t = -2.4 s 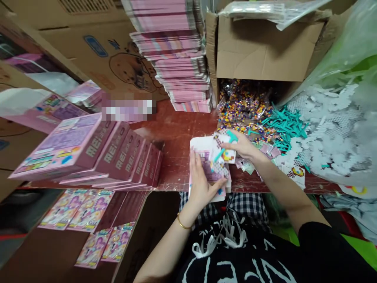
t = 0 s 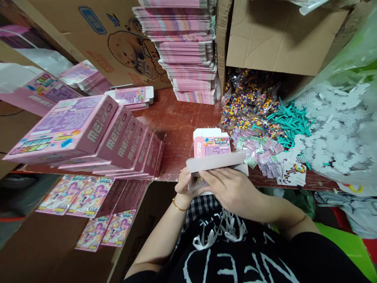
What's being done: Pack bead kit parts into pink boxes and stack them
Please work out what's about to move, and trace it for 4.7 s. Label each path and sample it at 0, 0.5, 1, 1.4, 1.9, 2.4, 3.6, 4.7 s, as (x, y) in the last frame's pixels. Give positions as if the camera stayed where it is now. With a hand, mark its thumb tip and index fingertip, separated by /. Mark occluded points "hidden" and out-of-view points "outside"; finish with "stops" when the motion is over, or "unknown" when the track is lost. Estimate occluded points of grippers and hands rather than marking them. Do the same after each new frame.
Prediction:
pink bead kit box: (213, 170) (212, 159) (212, 150) (212, 148) (215, 160) (212, 158) (43, 120) (43, 120)
pink bead kit box: (212, 145) (212, 145) (212, 145) (212, 145) (212, 145) (212, 145) (213, 164) (227, 216)
left hand: (206, 175)/(193, 163) (215, 175)/(185, 164) (209, 171)/(182, 157) (210, 162)/(199, 158) (211, 171)/(205, 159) (206, 169)/(201, 161) (113, 151)/(117, 142) (223, 193)/(214, 170)
right hand: (207, 190)/(194, 173) (202, 182)/(194, 167) (189, 171)/(194, 165) (228, 157)/(228, 143) (224, 171)/(228, 157) (221, 169)/(209, 158) (213, 150)/(213, 143) (241, 182)/(247, 163)

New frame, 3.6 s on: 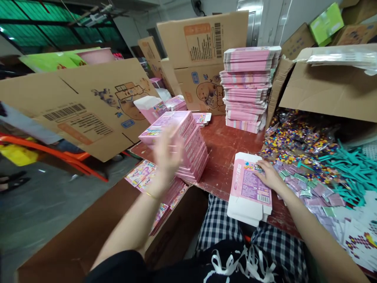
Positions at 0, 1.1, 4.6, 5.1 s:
pink bead kit box: (250, 186) (263, 243) hidden hidden
left hand: (197, 150)/(199, 145) (263, 216)/(255, 190) unknown
right hand: (254, 172)/(254, 165) (283, 213)/(292, 196) unknown

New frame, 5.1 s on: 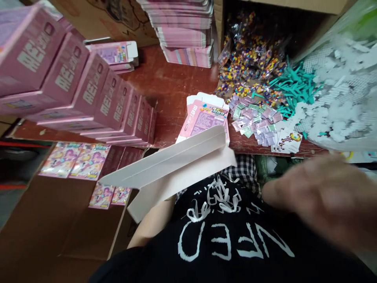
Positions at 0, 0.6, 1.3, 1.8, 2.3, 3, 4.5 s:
pink bead kit box: hidden (198, 129) (192, 132) (192, 121) (194, 124) stops
clear bag of colorful beads: hidden hidden hidden (248, 72) (239, 153) (236, 150) hidden
pattern card with white pegboard: hidden hidden hidden hidden (297, 132) (313, 126) (243, 129)

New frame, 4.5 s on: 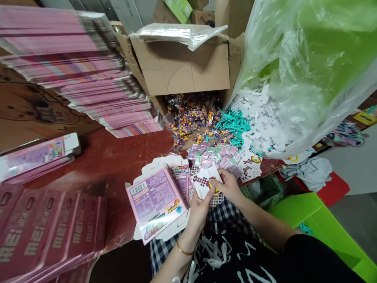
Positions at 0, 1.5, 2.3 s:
clear bag of colorful beads: hidden (206, 213) (193, 214)
pattern card with white pegboard: (207, 183) (201, 192) (183, 204)
teal plastic tool: hidden (245, 117) (182, 198)
left hand: (209, 185)/(205, 177) (203, 195)/(200, 186) (192, 214)/(184, 195)
right hand: (215, 172)/(217, 171) (244, 109)/(241, 112) (183, 205)/(180, 180)

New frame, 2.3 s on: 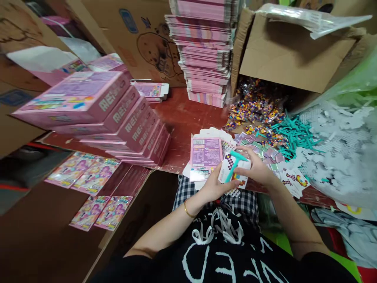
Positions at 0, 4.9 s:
pink bead kit box: (206, 157) (32, 110)
left hand: (240, 181)/(235, 164) outside

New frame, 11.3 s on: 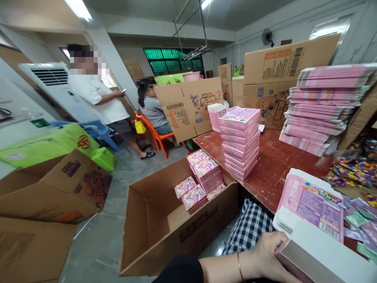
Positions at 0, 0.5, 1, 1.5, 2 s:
pink bead kit box: (324, 258) (309, 256) (295, 253) (304, 243) hidden

